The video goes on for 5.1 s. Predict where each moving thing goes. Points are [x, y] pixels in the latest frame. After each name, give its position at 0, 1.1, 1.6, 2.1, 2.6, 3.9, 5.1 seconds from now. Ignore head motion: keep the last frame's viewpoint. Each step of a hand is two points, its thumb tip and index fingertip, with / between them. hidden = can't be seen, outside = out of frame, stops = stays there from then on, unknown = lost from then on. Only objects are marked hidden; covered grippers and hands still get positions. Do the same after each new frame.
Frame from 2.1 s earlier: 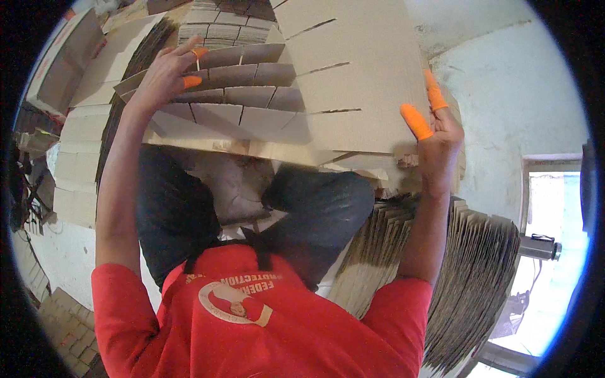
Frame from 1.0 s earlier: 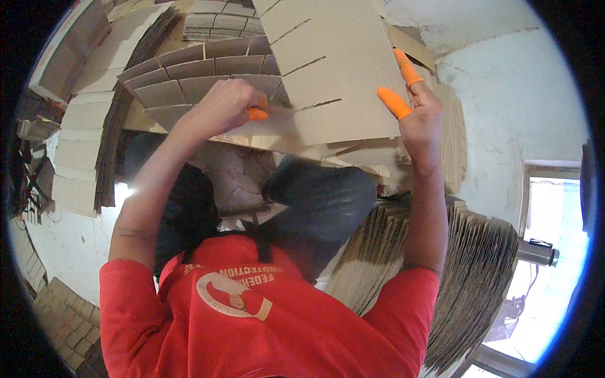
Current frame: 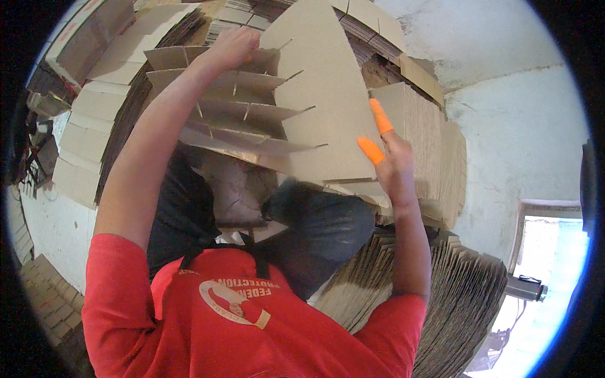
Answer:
cardboard divider grid: [236, 99] [270, 109] [270, 109] [242, 104] [211, 98] [268, 106] [192, 92]
short slotted cardboard sheet: [317, 94] [299, 113] [299, 113] [295, 113] hidden [306, 110] hidden
short slotted cardboard sheet: hidden [383, 132] [389, 130] [388, 87] [298, 91] [259, 104] hidden
short slotted cardboard sheet: hidden hidden hidden hidden hidden [384, 135] [245, 71]
left hand: [248, 54]/[249, 47] [218, 52]/[229, 22] [197, 120]/[197, 100] [229, 141]/[232, 114] [231, 134]/[235, 127] [225, 131]/[231, 106] [188, 128]/[186, 118]
right hand: [360, 141]/[373, 100] [402, 146]/[415, 136] [409, 160]/[416, 151] [424, 140]/[455, 111] [344, 123]/[369, 67] [397, 143]/[410, 141] [296, 83]/[316, 34]

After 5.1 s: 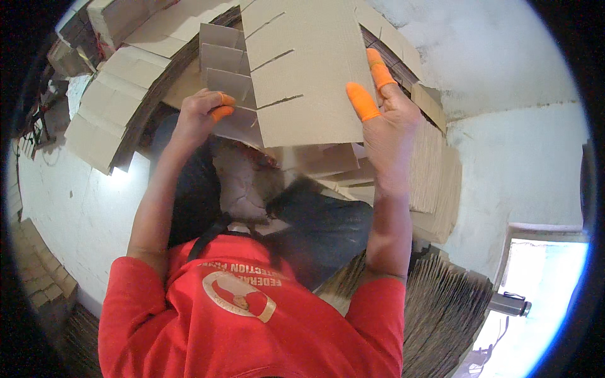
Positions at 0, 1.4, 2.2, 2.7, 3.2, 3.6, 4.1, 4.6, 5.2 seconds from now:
cardboard divider grid: [232, 80] [292, 98] [271, 101] [180, 25] [180, 25] [180, 25] hidden hidden hidden
short slotted cardboard sheet: [307, 71] [253, 84] hidden hidden hidden hidden hidden hidden hidden
short slotted cardboard sheet: hidden hidden [401, 145] [401, 145] [395, 145] [476, 131] [466, 126] [455, 117] [457, 118]
long slotted cardboard strip: hidden hidden [357, 18] [357, 18] [357, 18] [357, 18] [357, 18] [365, 22] [348, 33]
left hand: [229, 111]/[230, 101] [234, 107]/[238, 90] [280, 74]/[286, 67] outside [168, 64]/[174, 46] [181, 50]/[179, 34] [379, 46]/[388, 27] [368, 28]/[368, 28] [369, 53]/[378, 49]
right hand: [351, 91]/[373, 57] [267, 122]/[273, 110] [361, 142]/[380, 122] [399, 168]/[418, 162] [407, 167]/[416, 163] [442, 175]/[438, 176] [429, 151]/[438, 158] [417, 136]/[417, 142] [412, 135]/[412, 138]

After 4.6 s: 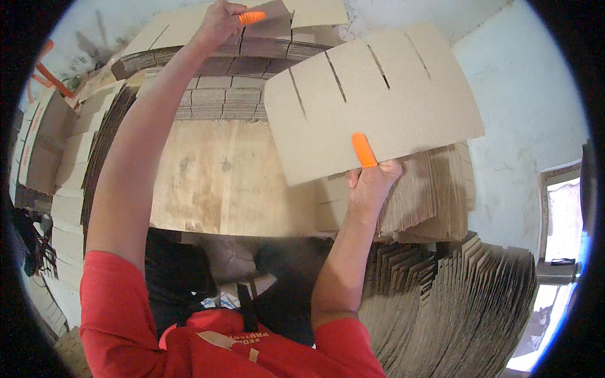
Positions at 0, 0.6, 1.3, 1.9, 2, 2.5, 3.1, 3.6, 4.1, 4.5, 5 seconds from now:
short slotted cardboard sheet: [373, 102] [387, 95] [380, 83] [376, 92] [381, 92] [382, 89] [374, 86] [369, 88] [344, 91] stops
long slotted cardboard strip: [236, 21] [204, 57] [202, 141] [239, 146] [239, 147] [233, 148] [232, 158] [231, 187] hidden hidden hidden
long slotted cardboard strip: hidden hidden [231, 22] [236, 23] [237, 25] [218, 31] [205, 49] [197, 102] [228, 151] [231, 153] [233, 151]
long slotted cardboard strip: hidden hidden hidden hidden hidden hidden hidden [216, 27] [216, 27] [220, 30] [206, 54]
left hand: [241, 26]/[244, 24] [245, 59]/[252, 47] [259, 186]/[269, 164] [255, 44]/[265, 36] [256, 39]/[263, 36] [262, 38]/[266, 29] [251, 67]/[261, 47] [258, 139]/[263, 127] [261, 45]/[262, 17] [253, 34]/[258, 26] [254, 52]/[269, 36]
right hand: [359, 136]/[363, 145] [355, 136]/[357, 139] [323, 141]/[325, 149] [312, 143]/[320, 167] [316, 145]/[323, 168] [317, 143]/[317, 148] [313, 141]/[314, 145] [330, 156]/[330, 165] [322, 159]/[319, 155] [322, 160]/[319, 159] [322, 158]/[322, 161]

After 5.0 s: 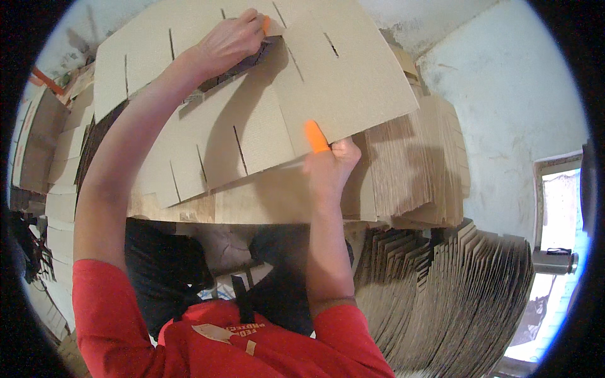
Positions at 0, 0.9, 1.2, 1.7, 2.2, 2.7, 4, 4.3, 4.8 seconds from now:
short slotted cardboard sheet: [340, 76] [337, 77] [324, 84] [318, 87] [326, 84] [285, 146] [263, 156] stops
long slotted cardboard strip: hidden hidden hidden hidden hidden [224, 188] [199, 200] [192, 209] [192, 209]
long slotted cardboard strip: [227, 137] [222, 179] hidden hidden hidden [202, 190] [177, 185] [132, 216] [132, 216]
long slotted cardboard strip: [199, 43] [197, 98] [235, 151] [235, 139] [218, 183] [184, 176] [163, 163] [105, 213] [105, 213]
long slotted cardboard strip: hidden [215, 19] [215, 19] [217, 22] [174, 101] [178, 143] [153, 134] [92, 189] [92, 189]
short slotted cardboard sheet: hidden hidden hidden hidden hidden hidden [328, 148] [337, 148] [383, 119]
left hand: [246, 41]/[261, 24] [250, 139]/[261, 122] [271, 87]/[268, 47] [252, 34]/[264, 19] [263, 127]/[264, 116] [155, 196]/[151, 157] [68, 160]/[73, 143] [60, 197]/[55, 177] [111, 228]/[93, 203]
right hand: [316, 143]/[316, 147] [322, 140]/[324, 128] [320, 141]/[322, 138] [314, 140]/[314, 140] [304, 146]/[336, 101] [266, 82]/[263, 72] [342, 183]/[361, 165] [363, 167]/[377, 157] [403, 152]/[418, 142]

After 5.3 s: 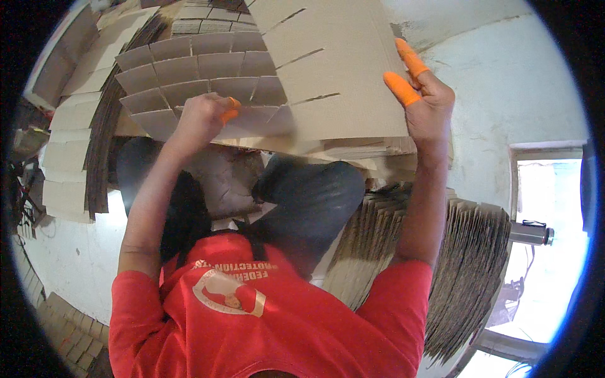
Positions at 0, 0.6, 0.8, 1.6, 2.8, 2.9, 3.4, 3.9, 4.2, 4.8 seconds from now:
long slotted cardboard strip: [232, 123] [220, 126] [218, 125] [212, 125] [219, 121] [219, 120] [226, 119] [228, 117] [236, 119] [235, 119]
short slotted cardboard sheet: [336, 64] [302, 66] [294, 64] [288, 61] [270, 76] [272, 75] [283, 80] [272, 82] stops
short slotted cardboard sheet: hidden hidden hidden hidden hidden hidden hidden [356, 90] [356, 90] [405, 59]
left hand: [232, 113]/[234, 103] [234, 117]/[236, 109] [234, 114]/[236, 107] [238, 115]/[240, 108] [239, 107]/[241, 100] [239, 106]/[241, 99] [241, 105]/[240, 101] [245, 106]/[248, 91] [268, 122]/[289, 89] [208, 111]/[207, 93]
right hand: [386, 78]/[401, 43] [346, 73]/[355, 38] [341, 65]/[343, 32] [335, 81]/[343, 48] [301, 93]/[287, 51] [303, 89]/[289, 50] [292, 89]/[291, 45] [338, 98]/[344, 82] [371, 129]/[387, 118] [416, 108]/[443, 84]

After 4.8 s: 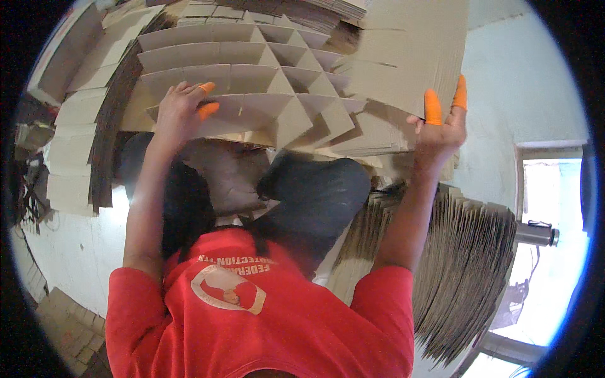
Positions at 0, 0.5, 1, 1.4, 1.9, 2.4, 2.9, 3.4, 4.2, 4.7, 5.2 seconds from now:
long slotted cardboard strip: [241, 113] [222, 116] [219, 114] [222, 113] [223, 113] [245, 116] [241, 116] [219, 113] [196, 118] [195, 120] [192, 121]
short slotted cardboard sheet: [411, 52] [275, 46] [276, 48] [256, 68] [248, 77] [242, 83] [242, 83] hidden hidden hidden hidden
short slotted cardboard sheet: hidden hidden hidden hidden hidden [370, 93] [369, 92] [296, 43] [226, 49] [229, 51] [213, 67]
left hand: [213, 105]/[213, 87] [216, 104]/[215, 100] [218, 101]/[216, 96] [219, 100]/[219, 94] [218, 100]/[217, 95] [219, 103]/[220, 92] [205, 103]/[205, 89] [183, 108]/[182, 97] stops
right hand: [423, 103]/[450, 79] [329, 69]/[342, 29] [327, 75]/[338, 29] [286, 86]/[285, 50] [265, 110]/[258, 73] [388, 109]/[398, 101] [394, 112]/[401, 109] [363, 52]/[381, 19] [256, 30]/outside [262, 38]/[271, 3] [224, 57]/[222, 29]

